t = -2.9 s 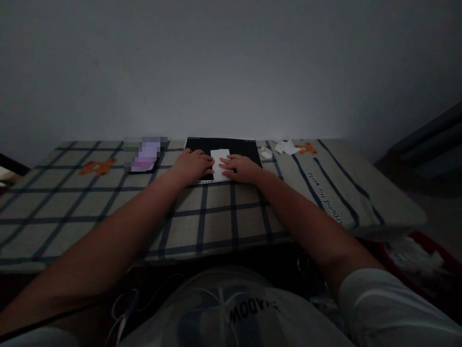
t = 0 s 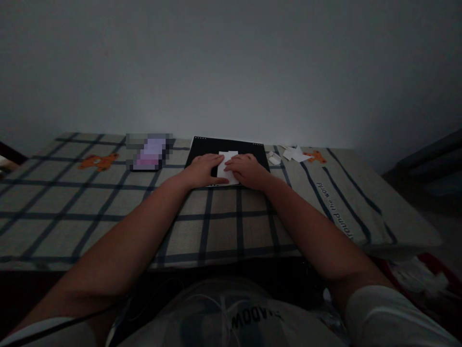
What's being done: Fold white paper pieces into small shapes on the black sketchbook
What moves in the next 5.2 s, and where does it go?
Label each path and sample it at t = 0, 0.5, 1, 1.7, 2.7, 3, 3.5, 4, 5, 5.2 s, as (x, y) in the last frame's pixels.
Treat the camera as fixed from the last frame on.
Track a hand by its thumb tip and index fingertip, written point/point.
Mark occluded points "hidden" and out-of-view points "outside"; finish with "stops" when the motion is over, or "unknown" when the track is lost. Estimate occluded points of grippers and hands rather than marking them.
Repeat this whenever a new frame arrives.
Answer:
white paper sheet: (227, 167) (228, 168) (227, 168) (224, 174) (229, 155) (229, 156) (229, 160) (223, 180) (228, 176) (229, 177)
left hand: (227, 181)/(226, 159) (224, 176)/(226, 161) (228, 172)/(230, 170) (227, 178)/(233, 170) (218, 155)/(213, 159) (215, 155)/(212, 155) (215, 158)/(216, 159) (234, 169)/(231, 174) (227, 159)/(225, 161) (227, 159)/(225, 161)
right hand: (233, 172)/(224, 171) (235, 170)/(225, 165) (230, 184)/(226, 175) (228, 184)/(226, 185) (243, 154)/(249, 156) (245, 155)/(245, 152) (244, 156)/(243, 154) (233, 163)/(232, 149) (231, 161)/(233, 168) (231, 160)/(233, 168)

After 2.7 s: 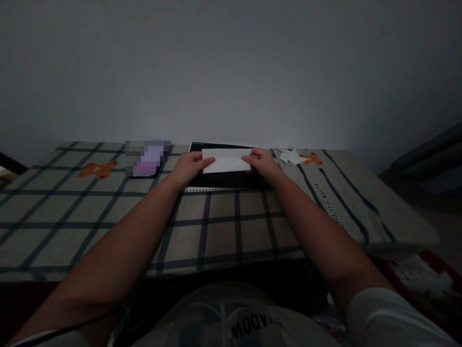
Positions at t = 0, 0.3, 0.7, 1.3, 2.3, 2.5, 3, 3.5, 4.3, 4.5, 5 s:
white paper sheet: (227, 160) (226, 161) (227, 164) (221, 184) (226, 181) (228, 181) (226, 179) (226, 170) (229, 162) (226, 160) (226, 153)
left hand: (216, 160)/(211, 164) (213, 160)/(211, 160) (213, 163)/(214, 164) (232, 174)/(229, 178) (225, 163)/(223, 166) (225, 163)/(223, 166) (222, 158)/(221, 160) (224, 162)/(221, 163) stops
right hand: (241, 158)/(247, 160) (243, 159)/(243, 156) (241, 160)/(241, 158) (231, 167)/(230, 153) (229, 165)/(231, 172) (229, 165)/(231, 172) (227, 169)/(229, 172) (228, 168)/(229, 169) stops

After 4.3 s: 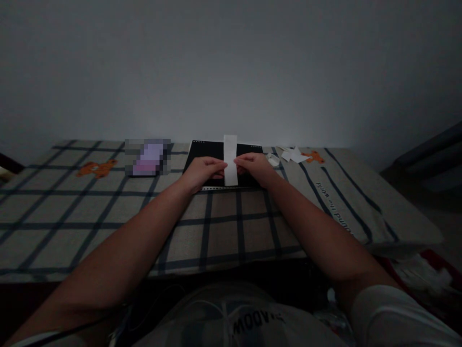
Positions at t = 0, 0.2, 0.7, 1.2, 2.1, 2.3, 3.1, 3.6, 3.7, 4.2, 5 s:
white paper sheet: (230, 161) (227, 158) (227, 151) (227, 147) (230, 152) (230, 156) (229, 169) (229, 176) stops

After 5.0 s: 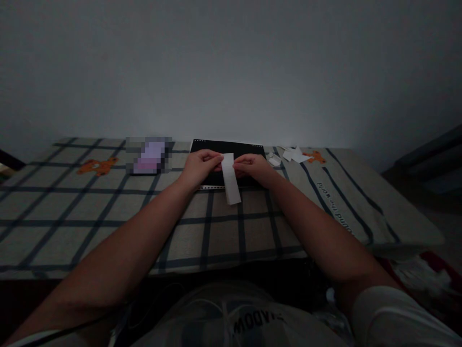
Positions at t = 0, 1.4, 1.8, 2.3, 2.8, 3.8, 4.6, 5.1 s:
white paper sheet: (230, 178) (232, 169) (233, 163) (229, 161) (228, 167) (228, 167) (229, 164) (229, 168)
left hand: (224, 157)/(221, 158) (228, 160)/(227, 157) (224, 156)/(224, 157) (208, 154)/(208, 159) (211, 164)/(212, 153) (222, 178)/(227, 169) (223, 171)/(222, 173) (219, 164)/(215, 165)
right hand: (231, 167)/(233, 164) (233, 164)/(232, 163) (239, 157)/(240, 158) (248, 156)/(249, 158) (246, 166)/(244, 161) (234, 186)/(229, 172) (240, 171)/(242, 178) (239, 167)/(233, 164)

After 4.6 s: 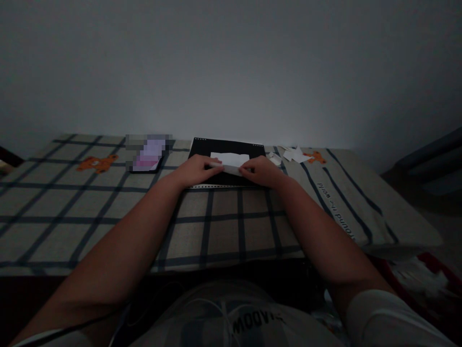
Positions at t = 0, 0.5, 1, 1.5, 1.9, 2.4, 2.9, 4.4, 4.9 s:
white paper sheet: (230, 163) (229, 167) (230, 165) (230, 166) (232, 174) (233, 159) (229, 165) (225, 174) (221, 172)
left hand: (223, 170)/(222, 172) (219, 163)/(216, 164) (220, 164)/(214, 143) (222, 165)/(219, 144) (222, 164)/(220, 143) (224, 155)/(225, 154) (226, 160)/(218, 165) (224, 152)/(220, 158) (220, 150)/(216, 156)
right hand: (240, 171)/(242, 177) (240, 167)/(234, 163) (241, 166)/(235, 156) (233, 169)/(231, 153) (236, 170)/(232, 153) (237, 156)/(240, 142) (237, 152)/(240, 159) (233, 162)/(235, 167) (233, 161)/(234, 166)

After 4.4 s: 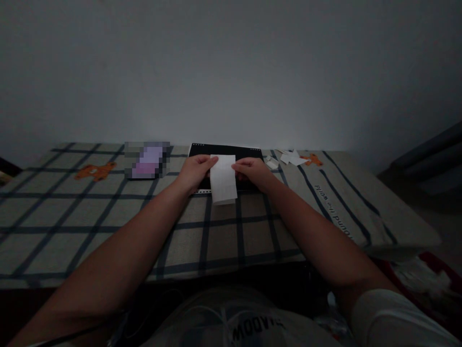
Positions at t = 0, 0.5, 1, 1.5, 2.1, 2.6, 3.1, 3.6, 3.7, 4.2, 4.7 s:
white paper sheet: (223, 178) (219, 177) (220, 177) (221, 177) (224, 175) (224, 174) (226, 169) (225, 167) (225, 166) (229, 163) (226, 161)
left hand: (221, 157)/(218, 163) (218, 155)/(214, 161) (215, 155)/(213, 161) (213, 154)/(214, 157) (217, 154)/(216, 160) (217, 154)/(216, 162) (222, 161)/(217, 166) stops

